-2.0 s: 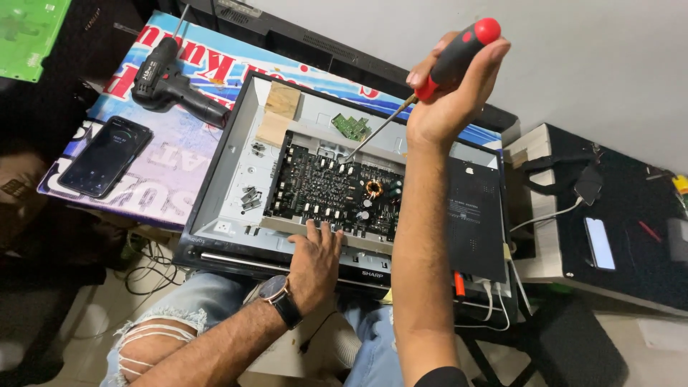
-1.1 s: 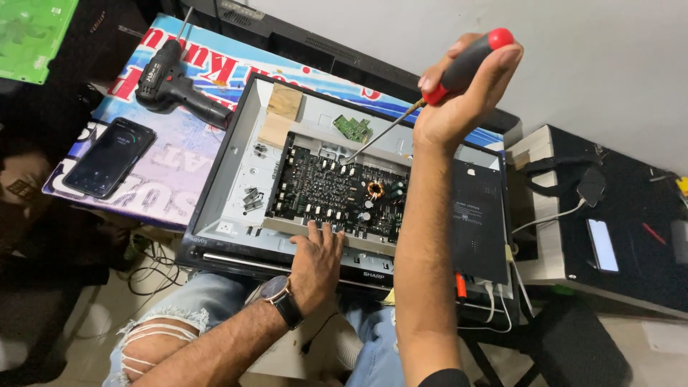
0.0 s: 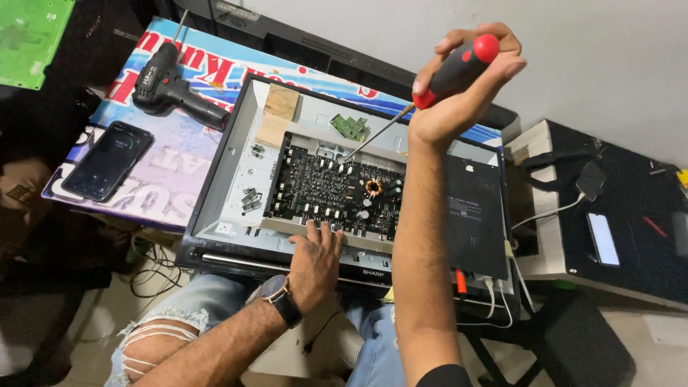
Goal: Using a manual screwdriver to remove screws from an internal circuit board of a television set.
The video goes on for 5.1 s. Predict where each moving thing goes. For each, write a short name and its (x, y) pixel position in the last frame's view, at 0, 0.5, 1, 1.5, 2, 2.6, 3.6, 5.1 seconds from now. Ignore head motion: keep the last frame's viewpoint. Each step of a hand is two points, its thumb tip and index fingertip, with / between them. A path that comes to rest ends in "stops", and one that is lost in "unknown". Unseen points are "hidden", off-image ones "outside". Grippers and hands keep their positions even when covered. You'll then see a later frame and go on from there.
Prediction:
red and black screwdriver: (419, 102) (427, 95) (429, 95) (435, 104) (435, 96) (438, 98) (439, 103) (451, 109)
left hand: (340, 276)/(342, 230) (339, 272)/(342, 229) (338, 268)/(342, 229) (336, 260)/(341, 228) (338, 262)/(342, 228) (337, 262)/(341, 228) (337, 264)/(341, 229) (341, 155)/(340, 161)
right hand: (518, 68)/(474, 37) (520, 52)/(462, 33) (513, 50)/(476, 45) (544, 74)/(492, 43) (524, 53)/(471, 41) (529, 56)/(484, 47) (548, 77)/(491, 42) (558, 67)/(482, 61)

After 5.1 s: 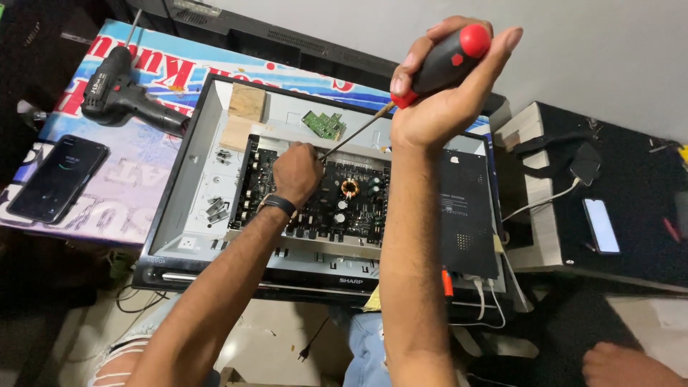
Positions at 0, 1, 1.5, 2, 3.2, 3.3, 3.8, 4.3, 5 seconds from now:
red and black screwdriver: (399, 101) (493, 293) (565, 378) (613, 288) (611, 301) (611, 306) (445, 263) (336, 97) (325, 79)
small metal clamp with screw: hidden (275, 170) (200, 181) (214, 175) hidden hidden hidden hidden hidden
left hand: (316, 155)/(315, 161) (271, 148)/(278, 153) (213, 164)/(213, 160) (218, 179)/(222, 170) (212, 165)/(220, 150) (215, 155)/(221, 144) (328, 293)/(320, 239) (325, 307)/(321, 242) (318, 297)/(320, 243)
right hand: (517, 42)/(430, 41) outside/(677, 294) outside outside outside outside (639, 222)/(553, 163) (383, 5)/(372, 19) outside/(364, 3)

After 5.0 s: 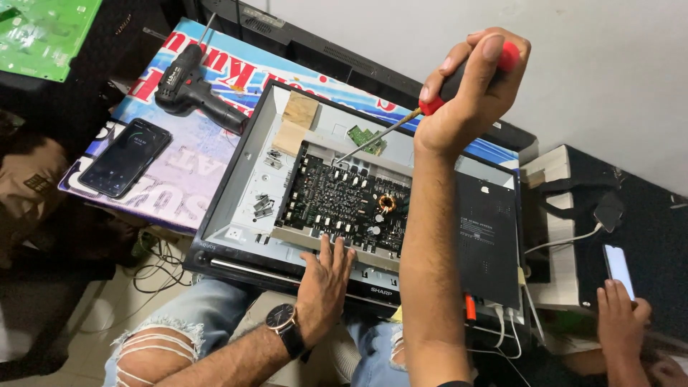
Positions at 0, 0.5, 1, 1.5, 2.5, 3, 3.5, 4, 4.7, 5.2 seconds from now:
red and black screwdriver: (426, 108) (425, 107) (415, 101) (428, 100) (413, 103) (410, 105) (416, 111) (420, 120) (429, 117) (424, 120)
left hand: (346, 301)/(354, 250) (347, 301)/(355, 250) (347, 306)/(355, 251) (346, 300)/(354, 250) (347, 301)/(355, 250) (347, 301)/(355, 250) (367, 316)/(356, 260) (367, 322)/(344, 295) stops
right hand: (498, 43)/(472, 51) (492, 43)/(467, 51) (478, 43)/(460, 40) (510, 49)/(479, 27) (479, 54)/(455, 51) (483, 58)/(434, 53) (510, 68)/(445, 51) (484, 74)/(456, 67) (513, 66)/(479, 64) (496, 76)/(467, 68)

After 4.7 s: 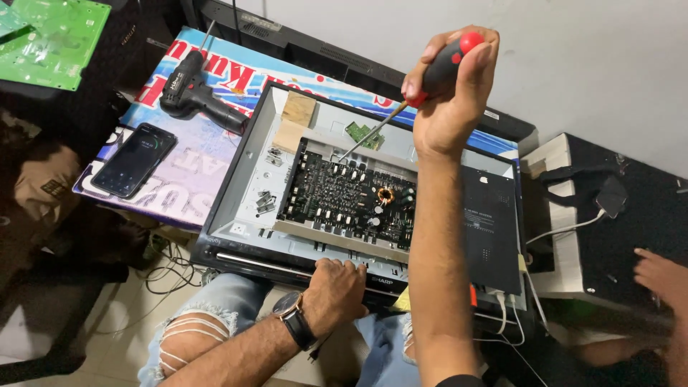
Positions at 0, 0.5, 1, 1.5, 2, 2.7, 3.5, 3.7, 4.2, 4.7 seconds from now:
left hand: (372, 314)/(349, 287) (370, 310)/(349, 285) (364, 290)/(359, 236) (354, 290)/(355, 239) stops
right hand: (482, 48)/(454, 49) (466, 57)/(443, 54) (480, 57)/(431, 56) (506, 60)/(440, 51) (479, 63)/(448, 48) (470, 55)/(448, 53) (511, 54)/(442, 52) (510, 52)/(456, 49) (495, 53)/(439, 44) (479, 53)/(451, 53)

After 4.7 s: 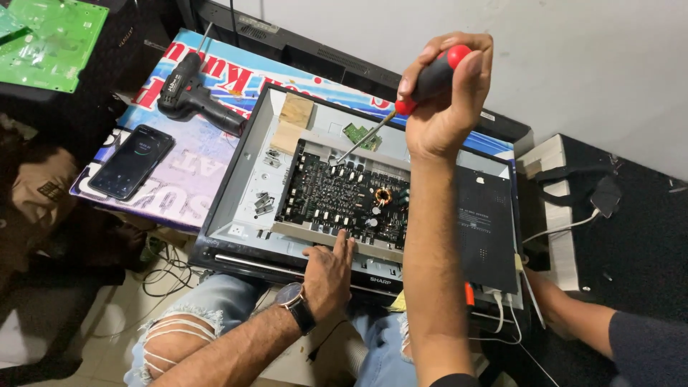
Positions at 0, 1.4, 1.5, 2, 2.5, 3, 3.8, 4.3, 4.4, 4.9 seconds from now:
red and black screwdriver: (401, 109) (409, 102) (412, 101) (417, 105) (414, 102) (422, 111) (433, 115) stops
left hand: (353, 292)/(354, 240) (357, 296)/(355, 240) (356, 293)/(355, 240) (356, 291)/(356, 241) (355, 290)/(356, 240) (350, 217)/(333, 221) (332, 160)/(328, 163) (335, 160)/(331, 170) (333, 161)/(334, 162) (334, 161)/(334, 164)
right hand: (474, 56)/(446, 56) (482, 52)/(463, 49) (502, 49)/(464, 40) (508, 62)/(470, 46) (508, 54)/(454, 55) (528, 65)/(463, 60) (539, 65)/(465, 71) (534, 64)/(461, 74) (535, 65)/(462, 75) (540, 68)/(464, 79)

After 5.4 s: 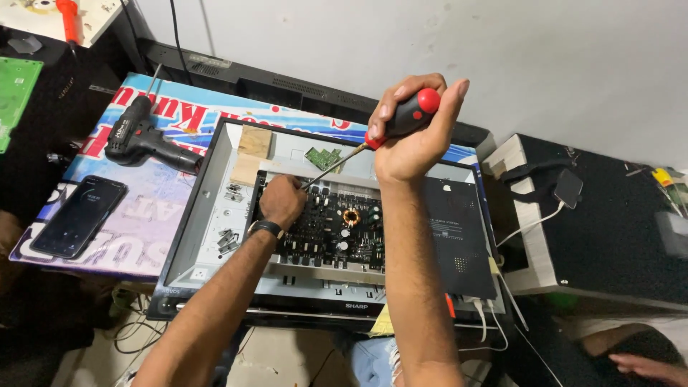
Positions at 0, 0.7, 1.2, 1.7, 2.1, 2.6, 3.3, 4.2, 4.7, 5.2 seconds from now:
red and black screwdriver: (371, 141) (425, 193) outside outside outside outside outside outside (557, 349) (563, 370)
small metal clamp with screw: hidden (299, 175) (259, 264) (271, 269) (229, 234) (216, 231) hidden hidden hidden hidden
left hand: (300, 191)/(302, 189) (297, 173)/(297, 167) (264, 235)/(268, 233) (272, 240)/(278, 238) (237, 216)/(237, 214) (228, 217)/(222, 216) (238, 205)/(238, 202) (254, 258)/(283, 253) unknown
right hand: (464, 86)/(400, 100) (674, 180)/(508, 164) outside outside unknown

